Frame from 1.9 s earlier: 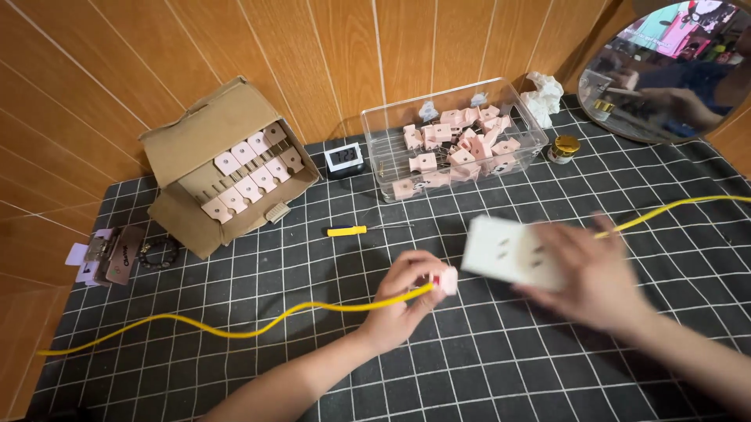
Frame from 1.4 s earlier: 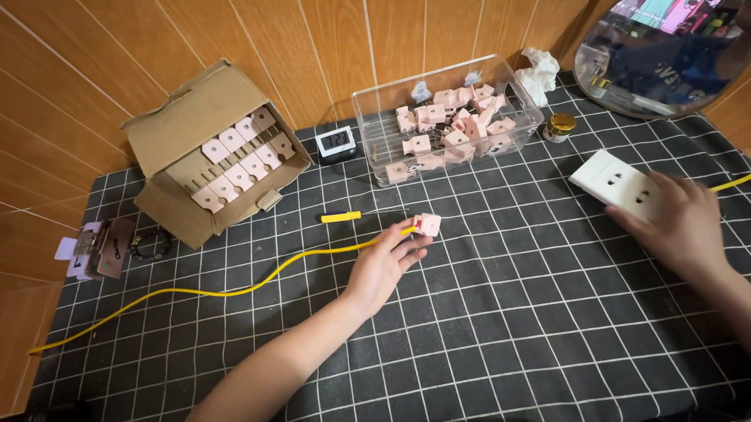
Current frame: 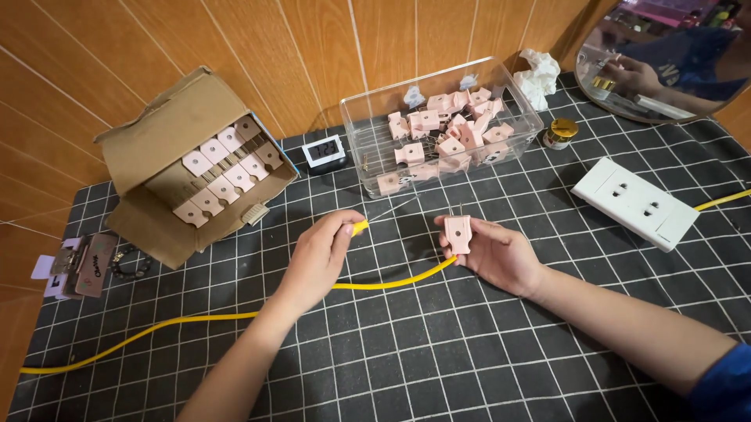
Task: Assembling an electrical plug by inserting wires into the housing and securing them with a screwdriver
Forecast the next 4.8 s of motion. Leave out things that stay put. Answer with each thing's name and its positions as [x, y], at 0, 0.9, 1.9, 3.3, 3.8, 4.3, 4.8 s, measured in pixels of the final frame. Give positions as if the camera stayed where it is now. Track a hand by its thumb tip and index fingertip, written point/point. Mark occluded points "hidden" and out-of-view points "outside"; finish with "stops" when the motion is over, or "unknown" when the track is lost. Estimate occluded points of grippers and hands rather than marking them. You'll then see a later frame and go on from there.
yellow screwdriver: [364, 224] [393, 262] [389, 245] stops
left hand: [349, 227]/[363, 215] [387, 269]/[402, 255] [382, 254]/[390, 229] [377, 242]/[384, 235] [372, 238]/[380, 239] [385, 251]/[386, 226] [378, 246]/[384, 229]
right hand: [472, 219]/[436, 219] [465, 225]/[431, 227] [459, 228]/[442, 220] [453, 229]/[438, 223] stops

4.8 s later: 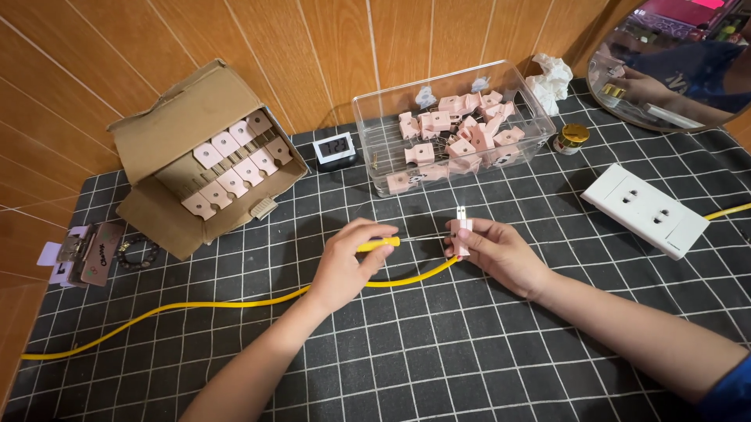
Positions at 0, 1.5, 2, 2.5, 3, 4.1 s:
yellow screwdriver: [395, 241] [417, 298] [410, 300] [411, 300] [411, 303] [409, 256]
pink plug housing base: [465, 237] [476, 246] [492, 223] [492, 232] [493, 242] hidden
pink plug cover: [456, 238] [457, 239] [422, 243] [422, 243] [434, 226] [464, 203]
metal plug prong: hidden hidden [457, 211] [458, 213] [459, 214] [458, 226]
metal plug prong: hidden hidden [460, 206] [462, 208] [463, 209] [466, 227]
left hand: [388, 245]/[395, 228] [415, 287]/[415, 278] [415, 285]/[413, 275] [415, 286]/[413, 275] [415, 286]/[413, 276] [405, 266]/[410, 246]
right hand: [458, 231]/[445, 226] [470, 215]/[450, 221] [469, 225]/[463, 210] [463, 246]/[463, 208] [436, 300]/[423, 252] [470, 223]/[459, 214]

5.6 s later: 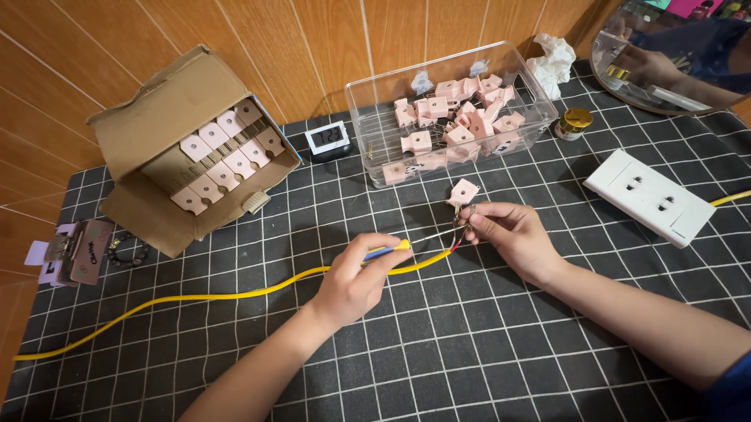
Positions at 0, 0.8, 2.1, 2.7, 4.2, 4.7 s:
yellow screwdriver: [405, 245] [403, 246] [409, 285] [411, 286] [400, 249] [398, 250]
left hand: [391, 256]/[409, 250] [399, 253]/[408, 237] [413, 276]/[413, 267] [413, 273]/[412, 265] [400, 260]/[402, 242] [391, 252]/[403, 241]
right hand: [470, 217]/[460, 214] [472, 217]/[463, 216] [477, 210]/[465, 201] [470, 221]/[465, 230] [470, 222]/[461, 223] [472, 223]/[463, 223]

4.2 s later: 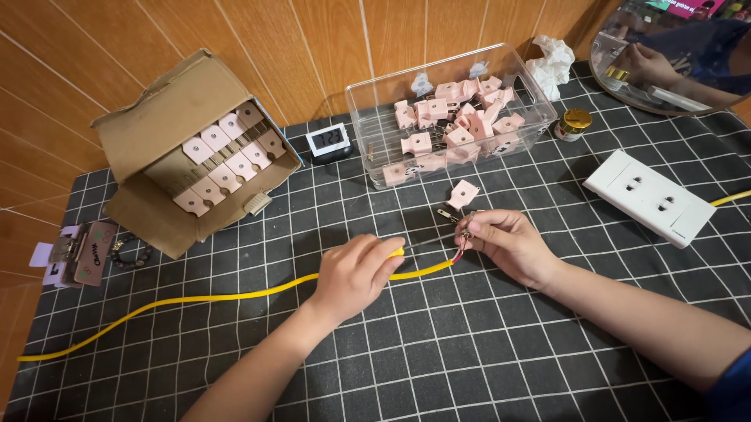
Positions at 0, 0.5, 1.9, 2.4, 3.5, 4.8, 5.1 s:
yellow screwdriver: [400, 251] [398, 252] [397, 248] [414, 283] [386, 247] [404, 301] [409, 308]
yellow cable: [241, 297] [241, 300] [242, 301] [240, 301] [213, 275] stops
pink plug housing base: hidden hidden hidden hidden [494, 218] [456, 276] [454, 289]
metal plug prong: [465, 226] [467, 227] [467, 223] [470, 230] [457, 237] [435, 282] [443, 287]
left hand: [399, 261]/[402, 243] [391, 253]/[402, 242] [384, 238]/[392, 236] [408, 279]/[408, 269] [394, 249]/[392, 244] [421, 283]/[428, 280] [424, 288]/[430, 288]
right hand: [470, 224]/[461, 225] [472, 224]/[463, 224] [471, 223]/[466, 224] [476, 218]/[467, 229] [457, 245]/[452, 234] [445, 299]/[443, 287] [438, 308]/[448, 309]

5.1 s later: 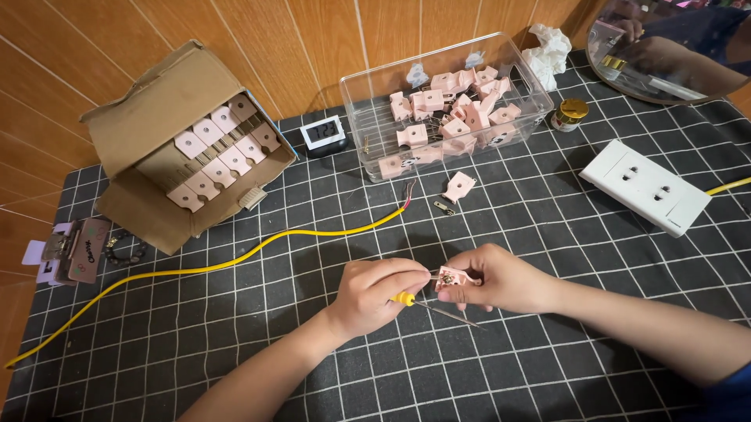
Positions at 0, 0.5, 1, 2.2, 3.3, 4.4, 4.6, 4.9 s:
yellow screwdriver: [408, 299] [415, 298] [400, 256] [413, 250] [420, 253] [403, 232] [400, 231] [407, 255]
pink plug housing base: [453, 279] [457, 278] [464, 243] [475, 219] [472, 224] [484, 199] [477, 206] [476, 208]
metal plug prong: [441, 278] [440, 277] [441, 239] [457, 208] [454, 212] [480, 186] [471, 191] [471, 191]
left hand: [422, 279]/[428, 278] [420, 279]/[427, 277] [414, 261]/[394, 240] [411, 259]/[421, 249] [414, 261]/[422, 264] [402, 238]/[402, 220] [414, 246]/[408, 220] [415, 253]/[416, 245]
right hand: [436, 298]/[447, 299] [437, 291]/[449, 294] [444, 254]/[443, 254] [465, 224]/[459, 210] [457, 229]/[463, 235] [471, 186]/[462, 210] [468, 192]/[456, 217] [472, 192]/[460, 218]

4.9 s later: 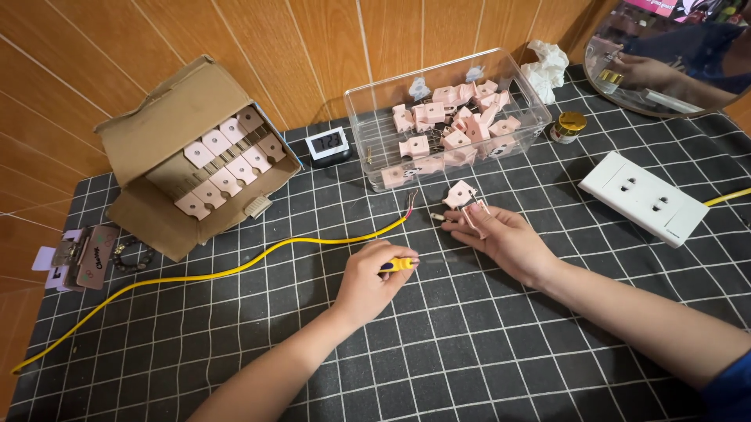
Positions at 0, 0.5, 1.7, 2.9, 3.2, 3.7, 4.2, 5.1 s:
yellow screwdriver: [408, 264] [416, 287] [417, 298] [406, 258] [411, 267] [412, 267] [414, 268] [406, 255]
pink plug housing base: [476, 218] [462, 244] [446, 275] [463, 229] [460, 234] [458, 236] [458, 237] [475, 215]
metal plug prong: [439, 217] [426, 259] [433, 266] [453, 223] [449, 227] [448, 228] [446, 229] [464, 208]
metal plug prong: [472, 202] [455, 224] [441, 266] [460, 219] [456, 223] [455, 224] [452, 226] [471, 204]
left hand: [416, 262]/[418, 254] [415, 266]/[423, 258] [421, 272]/[428, 263] [403, 264]/[403, 252] [419, 279]/[410, 255] [420, 281]/[412, 257] [419, 282]/[413, 267] [389, 260]/[408, 251]
right hand: [472, 202]/[460, 227] [456, 228]/[447, 254] [433, 275]/[450, 299] [455, 233]/[458, 258] [455, 240]/[461, 262] [453, 242]/[456, 258] [452, 243]/[459, 263] [472, 219]/[464, 235]

